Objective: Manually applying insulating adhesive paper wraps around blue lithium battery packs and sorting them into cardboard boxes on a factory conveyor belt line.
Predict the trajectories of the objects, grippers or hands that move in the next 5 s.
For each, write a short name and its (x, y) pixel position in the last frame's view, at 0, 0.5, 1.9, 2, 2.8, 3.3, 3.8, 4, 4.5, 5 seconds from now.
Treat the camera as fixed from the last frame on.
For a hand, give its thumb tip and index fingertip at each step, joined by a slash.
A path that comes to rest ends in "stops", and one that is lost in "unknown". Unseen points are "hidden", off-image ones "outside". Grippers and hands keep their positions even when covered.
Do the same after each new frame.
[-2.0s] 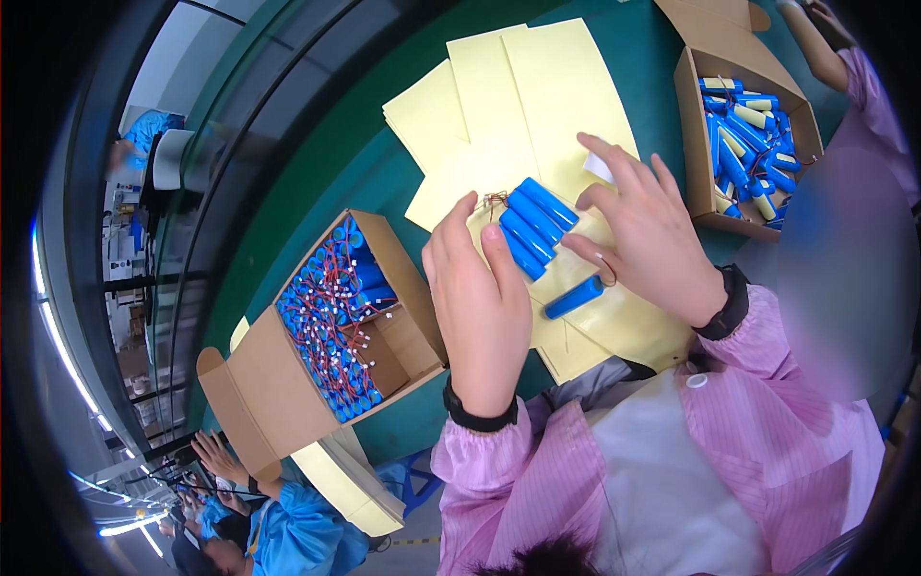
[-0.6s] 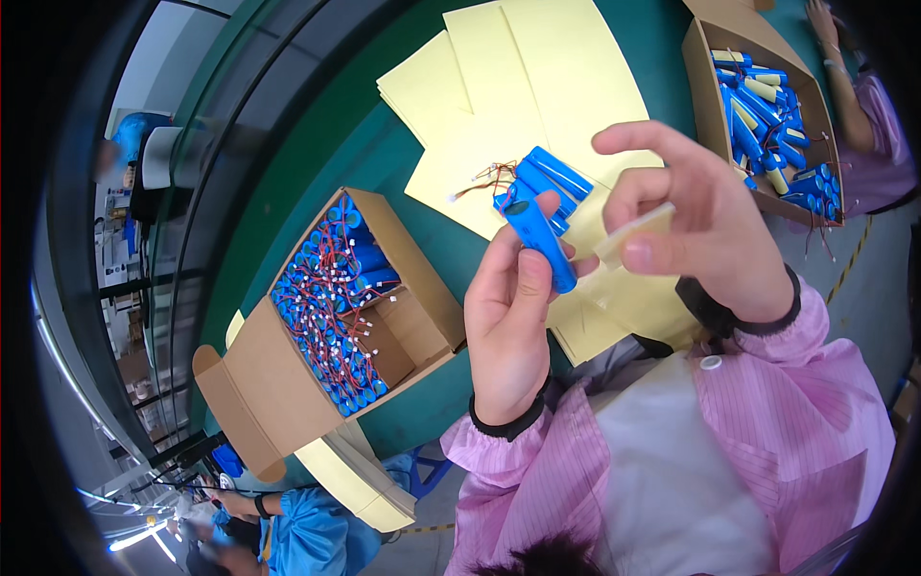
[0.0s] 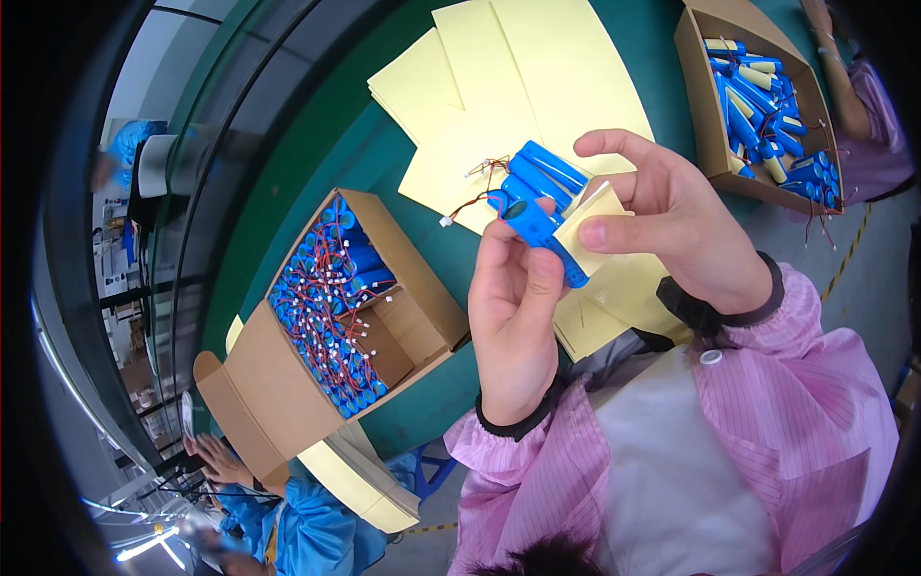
blue battery pack: (545, 243) (551, 242) (450, 274) (458, 272) (500, 262) (505, 269) (498, 269) (500, 267) (408, 291) (470, 289)
blue battery pack: (555, 164) (555, 164) (552, 151) (553, 154) (561, 253) (567, 261) (561, 261) (564, 260) (472, 300) (507, 287)
blue battery pack: (541, 180) (541, 180) (541, 180) (541, 180) (541, 180) (541, 180) (541, 180) (541, 180) (534, 207) (571, 176)
blue battery pack: (520, 190) (520, 190) (520, 190) (520, 190) (520, 190) (520, 190) (520, 190) (520, 190) (520, 190) (576, 208)
yellow adhesive paper strip: (590, 228) (588, 224) (459, 283) (466, 280) (507, 280) (509, 288) (503, 287) (505, 285) (414, 304) (477, 305)
yellow adhesive paper strip: hidden hidden (567, 38) (567, 38) (607, 226) (593, 252) (590, 250) (590, 249) (470, 302) (471, 304)
left hand: (536, 244)/(534, 201) (537, 242)/(537, 197) (463, 265)/(470, 243) (485, 256)/(480, 238) (571, 264)/(521, 248) (586, 273)/(524, 252) (582, 273)/(521, 254) (584, 271)/(523, 253) (466, 285)/(442, 264) (513, 280)/(470, 242)
right hand: (587, 229)/(569, 158) (586, 223)/(579, 165) (589, 188)/(567, 82) (589, 188)/(573, 75) (608, 205)/(610, 212) (589, 233)/(596, 241) (583, 232)/(592, 238) (581, 232)/(594, 236) (551, 260)/(543, 193) (591, 195)/(585, 172)

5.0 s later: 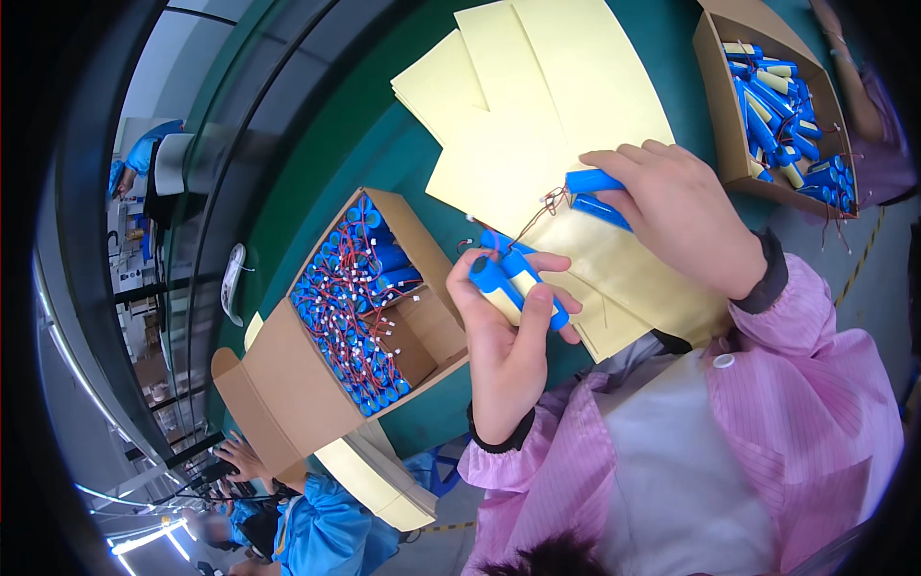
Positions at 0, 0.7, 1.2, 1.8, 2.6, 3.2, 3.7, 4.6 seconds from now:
blue battery pack: (498, 289) (454, 311) (473, 317) (453, 326) (471, 314) (506, 311) (498, 291) (526, 297)
blue battery pack: (534, 288) (487, 289) (507, 294) (464, 299) (465, 285) (481, 284) (472, 268) (551, 269)
blue battery pack: (597, 180) (646, 146) (667, 124) (667, 124) (667, 124) (667, 124) (667, 124) (620, 165)
blue battery pack: (602, 212) (589, 199) (564, 204) (609, 81) stops
yellow adhesive paper strip: (500, 305) (500, 308) (524, 308) hidden hidden hidden hidden hidden
yellow adhesive paper strip: hidden hidden hidden hidden hidden (548, 224) (670, 93) (641, 47)
large yellow backing sheet: (583, 242) (583, 242) (583, 242) (583, 242) (545, 191) (565, 227) (581, 223) (581, 223)
left hand: (540, 281)/(497, 243) (451, 276)/(469, 251) (486, 279)/(505, 264) (460, 283)/(467, 267) (523, 244)/(486, 268) (539, 241)/(509, 265) (503, 239)/(498, 256) (564, 249)/(571, 221)
right hand: (615, 199)/(609, 176) (634, 161)/(638, 137) (589, 221)/(551, 189) (575, 225)/(554, 132) (583, 225)/(567, 178) (582, 232)/(579, 217) (686, 97)/(664, 81) (670, 196)/(653, 60)

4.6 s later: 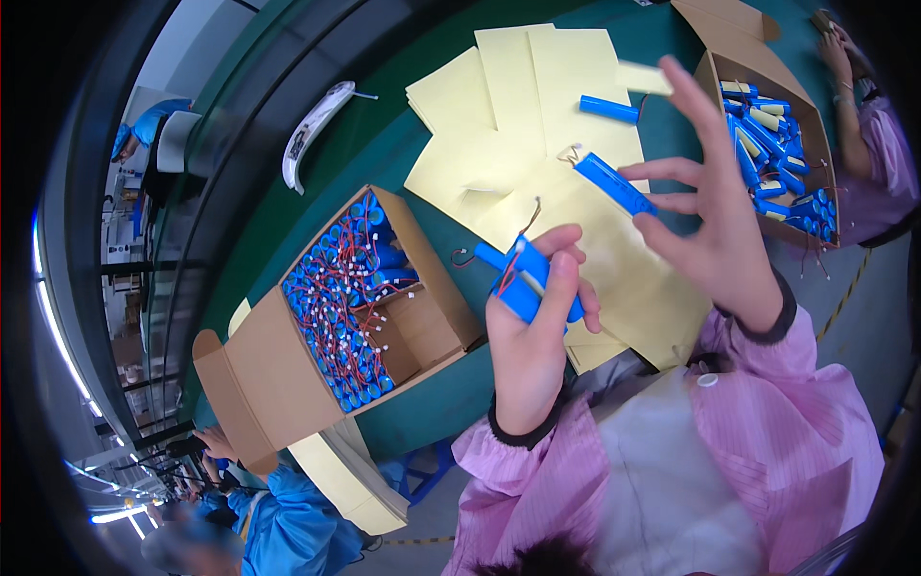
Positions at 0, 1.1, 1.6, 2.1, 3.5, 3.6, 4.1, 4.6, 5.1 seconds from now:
blue battery pack: (518, 298) (508, 317) (505, 315) (485, 331) (483, 352) (476, 357) (492, 344) stops
blue battery pack: (544, 274) (524, 290) (520, 286) (487, 293) (480, 326) (474, 331) (506, 320) (493, 321) (490, 318)
blue battery pack: (614, 184) (565, 288) (555, 278) (537, 283) (507, 320) (502, 322) (519, 300) (509, 307) (506, 310)
blue battery pack: (609, 109) (609, 109) (609, 109) (609, 109) (605, 110) (606, 109) (563, 324) (552, 305) (549, 303)
yellow adhesive paper strip: (643, 78) (603, 285) (576, 268) (545, 291) (502, 324) (492, 325) (523, 314) stops
yellow adhesive paper strip: hidden hidden hidden hidden hidden (613, 59) (501, 236) (646, 280) (613, 300)
left hand: (559, 254)/(565, 232) (575, 299)/(556, 247) (569, 285)/(557, 269) (536, 285)/(511, 228) (528, 325)/(495, 277) (512, 325)/(494, 283) (533, 332)/(532, 279) (549, 320)/(520, 273) (553, 319)/(526, 276)
right hand: (659, 215)/(652, 90) (603, 305)/(573, 259) (593, 304)/(553, 293) (585, 305)/(564, 194) (624, 106)/(592, 68) (619, 119)/(596, 84) (593, 302)/(556, 308) (623, 301)/(619, 274) (576, 307)/(579, 288)

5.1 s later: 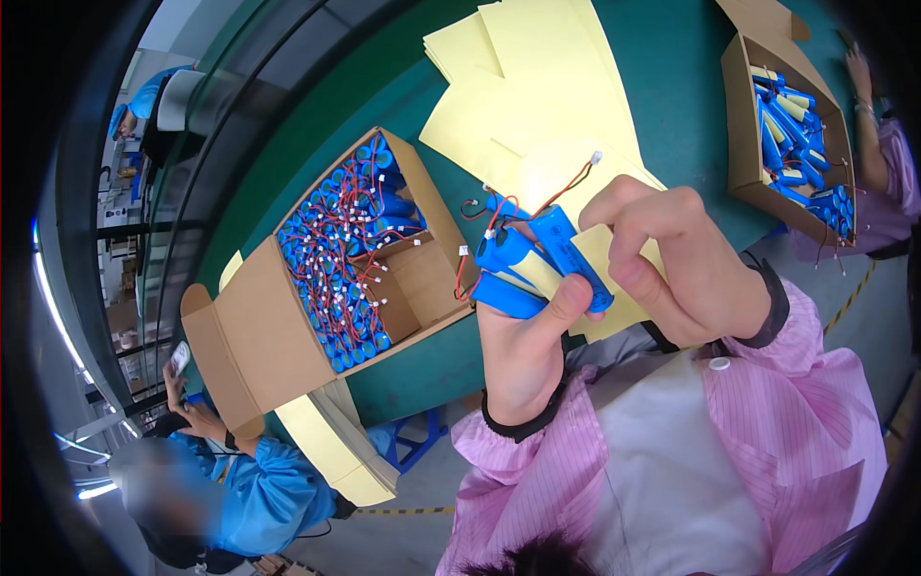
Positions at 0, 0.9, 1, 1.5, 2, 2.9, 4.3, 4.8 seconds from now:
blue battery pack: (507, 297) (566, 315) (565, 314) hidden hidden hidden hidden hidden
blue battery pack: (507, 269) (577, 282) (574, 279) hidden hidden hidden hidden hidden
blue battery pack: (524, 262) (604, 295) (599, 297) hidden hidden hidden hidden hidden
blue battery pack: (570, 259) (626, 285) (616, 277) hidden hidden hidden hidden hidden
blue battery pack: (509, 210) (509, 210) (509, 210) (509, 210) hidden hidden (507, 183) (504, 373)
yellow adhesive paper strip: (648, 256) (632, 289) (631, 292) hidden hidden hidden hidden hidden
left hand: (578, 273)/(547, 228) (660, 328)/(637, 287) (658, 311)/(633, 280) (592, 334)/(560, 289) (542, 317)/(518, 260) (534, 236)/(581, 175) (446, 444)/(442, 423) (564, 447)/(522, 421)
right hand: (604, 262)/(614, 237) (624, 312)/(610, 266) (613, 277)/(606, 253) (524, 136)/(524, 128) (451, 166)/(453, 145) (411, 175)/(419, 128) (525, 188)/(508, 149) (532, 365)/(537, 349)

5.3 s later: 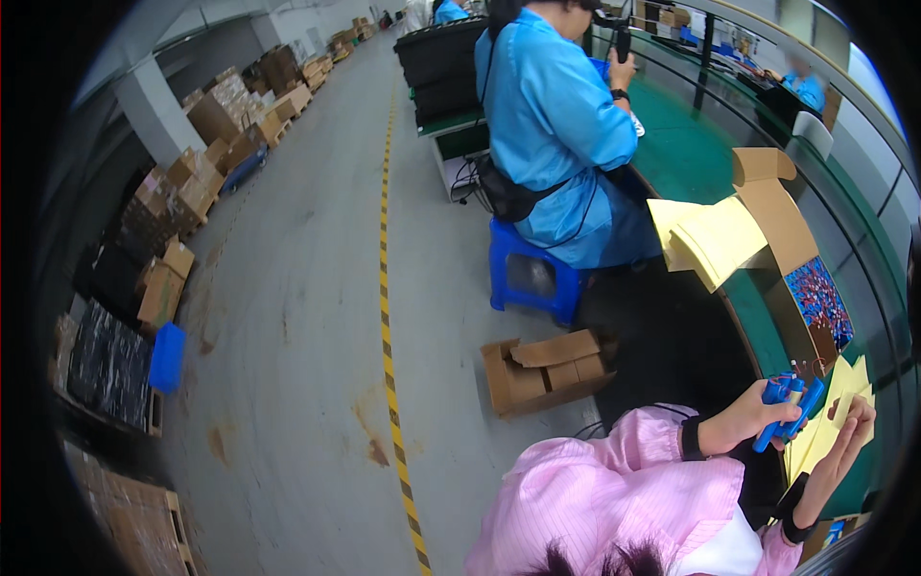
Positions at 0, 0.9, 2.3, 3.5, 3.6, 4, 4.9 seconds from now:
blue battery pack: (807, 403) (825, 394) (833, 417) hidden hidden hidden hidden
left hand: (800, 406)/(802, 399) (825, 395)/(823, 382) (828, 390)/(820, 409) unknown
right hand: (852, 420)/(848, 414) (830, 413)/(843, 411) (851, 413)/(868, 417) unknown

